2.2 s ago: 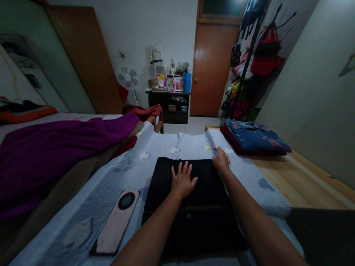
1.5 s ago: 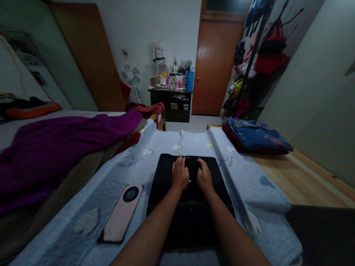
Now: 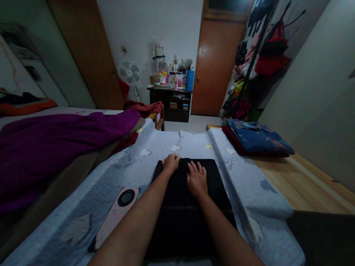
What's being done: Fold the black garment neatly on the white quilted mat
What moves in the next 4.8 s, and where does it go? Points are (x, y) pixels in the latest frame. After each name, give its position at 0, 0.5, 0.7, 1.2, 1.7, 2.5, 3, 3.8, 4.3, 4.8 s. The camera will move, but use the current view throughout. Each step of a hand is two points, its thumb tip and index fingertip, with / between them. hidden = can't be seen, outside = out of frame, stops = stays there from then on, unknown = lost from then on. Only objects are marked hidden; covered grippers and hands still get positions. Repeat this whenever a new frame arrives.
left hand: (179, 158)/(179, 160) (171, 150)/(171, 152) (175, 153)/(171, 145) (187, 161)/(185, 161) (186, 161)/(185, 161) (185, 161)/(186, 157) (189, 172)/(191, 163) (190, 172)/(190, 162) (184, 169)/(182, 160) (175, 162)/(172, 163)
right hand: (189, 174)/(188, 164) (189, 175)/(188, 164) (188, 174)/(188, 164) (189, 175)/(186, 167) (193, 178)/(186, 170) (194, 176)/(193, 163) (194, 173)/(193, 164) (199, 170)/(203, 161) (194, 177)/(195, 166) (193, 177)/(194, 165)

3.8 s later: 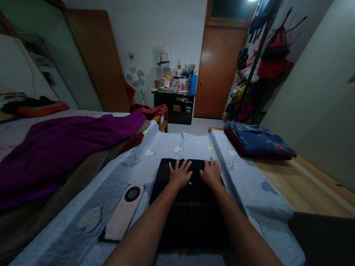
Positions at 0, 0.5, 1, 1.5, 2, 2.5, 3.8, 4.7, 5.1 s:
left hand: (192, 172)/(192, 162) (186, 168)/(184, 161) (178, 162)/(175, 163) (176, 160)/(177, 157) (195, 195)/(193, 181) (192, 195)/(192, 180) (191, 212)/(194, 198) unknown
right hand: (201, 170)/(205, 161) (196, 177)/(196, 166) (195, 177)/(196, 166) (195, 176)/(196, 165) (198, 192)/(199, 178) (205, 188)/(204, 176) (207, 202)/(203, 201) (216, 197)/(215, 200) (201, 207)/(199, 208)

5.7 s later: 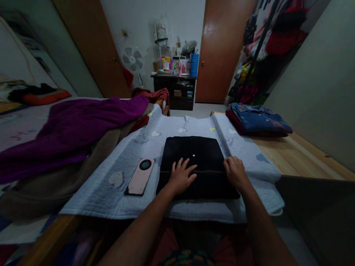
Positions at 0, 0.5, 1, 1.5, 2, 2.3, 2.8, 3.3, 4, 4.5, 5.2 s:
right hand: (224, 162)/(224, 164) (250, 166)/(255, 159) (200, 171)/(201, 161) (201, 159)/(202, 149) (193, 152)/(194, 143) (193, 154)/(193, 144) (192, 154)/(193, 144) (192, 154)/(194, 144) (198, 146)/(202, 139) (207, 145)/(212, 139) (214, 161)/(218, 153)

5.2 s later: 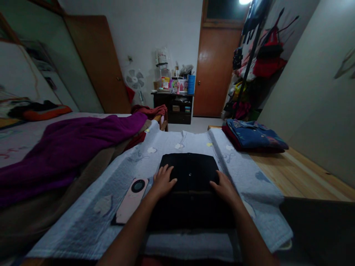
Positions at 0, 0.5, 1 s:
left hand: (175, 180)/(173, 168) (166, 181)/(156, 170) unknown

